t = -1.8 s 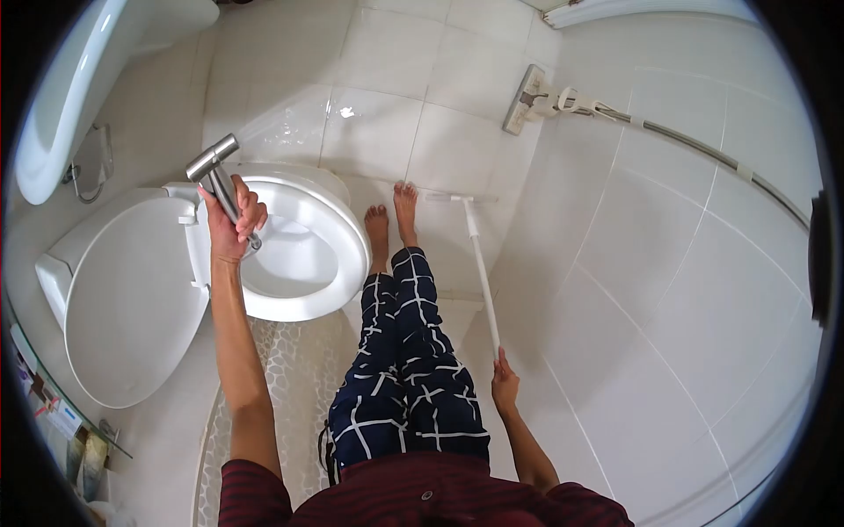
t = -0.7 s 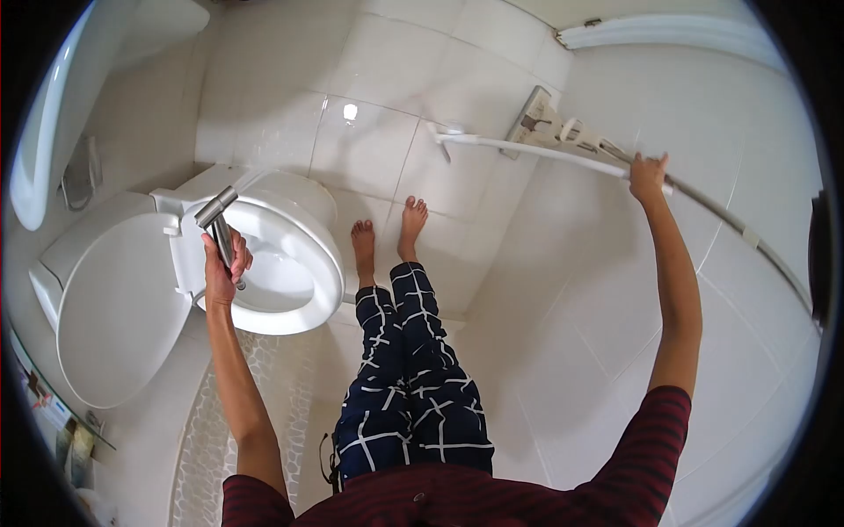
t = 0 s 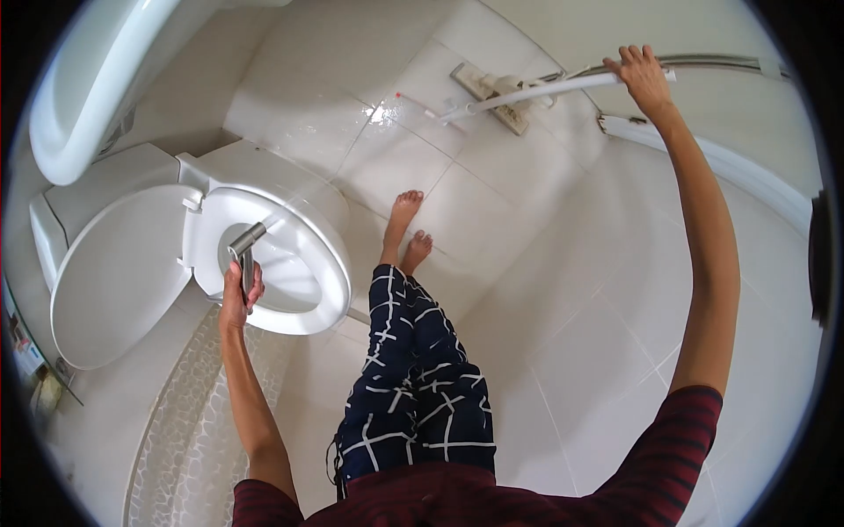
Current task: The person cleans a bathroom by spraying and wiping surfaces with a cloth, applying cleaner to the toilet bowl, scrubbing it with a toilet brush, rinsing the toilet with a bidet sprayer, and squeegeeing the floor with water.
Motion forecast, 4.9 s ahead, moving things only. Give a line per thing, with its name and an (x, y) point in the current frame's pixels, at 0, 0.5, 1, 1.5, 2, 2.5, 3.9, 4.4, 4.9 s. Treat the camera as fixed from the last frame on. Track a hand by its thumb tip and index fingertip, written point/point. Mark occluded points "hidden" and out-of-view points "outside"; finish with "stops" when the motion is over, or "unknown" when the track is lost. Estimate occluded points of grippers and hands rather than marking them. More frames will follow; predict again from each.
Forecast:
chrome bidet sprayer: (247, 260) (256, 259) (267, 283) (288, 302) (276, 294) (278, 304) (305, 310) (293, 313) (265, 304)
white floor squeegee: (543, 90) (558, 177) (517, 231) (521, 234) (605, 195) (455, 367) (464, 293) (461, 283) (411, 181)
sponge mop with metal handle: (600, 70) (509, 106) stops
left hand: (227, 260)/(255, 279) (237, 256)/(259, 280) (241, 280)/(273, 305) (259, 298)/(290, 321) (255, 292)/(282, 311) (261, 305)/(277, 322) (298, 317)/(304, 320) (283, 322)/(292, 327) (258, 314)/(268, 321)
right hand: (628, 74)/(610, 58) (628, 263)/(622, 234) (558, 303)/(559, 288) (498, 245)/(497, 247) (595, 245)/(593, 241) (438, 422)/(444, 419) (444, 364)/(456, 350) (489, 357)/(491, 339) (496, 258)/(487, 235)

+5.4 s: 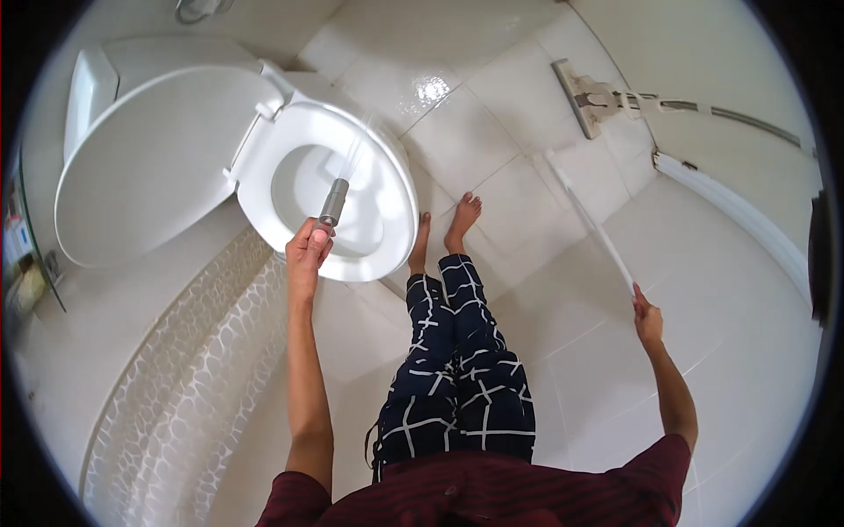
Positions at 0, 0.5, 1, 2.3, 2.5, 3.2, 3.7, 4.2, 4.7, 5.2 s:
chrome bidet sprayer: (330, 213) (317, 239) (428, 293) (421, 356) (382, 365) (256, 334) (267, 338) (272, 337) (280, 338) (291, 344)
white floor squeegee: (600, 233) (395, 84) (508, 267) (516, 279) (463, 348) (392, 344) (396, 374) (302, 345) (447, 373) (367, 321)
left hand: (321, 224)/(331, 235) (309, 251)/(322, 256) (415, 302)/(412, 311) (413, 361)/(403, 358) (374, 369)/(367, 368) (251, 343)/(256, 341) (262, 345)/(263, 348) (266, 343)/(268, 347) (274, 344)/(274, 349) (285, 350)/(284, 354)
right hand: (633, 296)/(633, 279) (460, 139)/(450, 119) (498, 336)/(508, 322) (486, 314)/(501, 304) (425, 376)/(441, 371) (365, 336)/(372, 334) (393, 384)/(388, 380) (310, 358)/(308, 352) (444, 417)/(450, 405) (384, 362)/(386, 348)

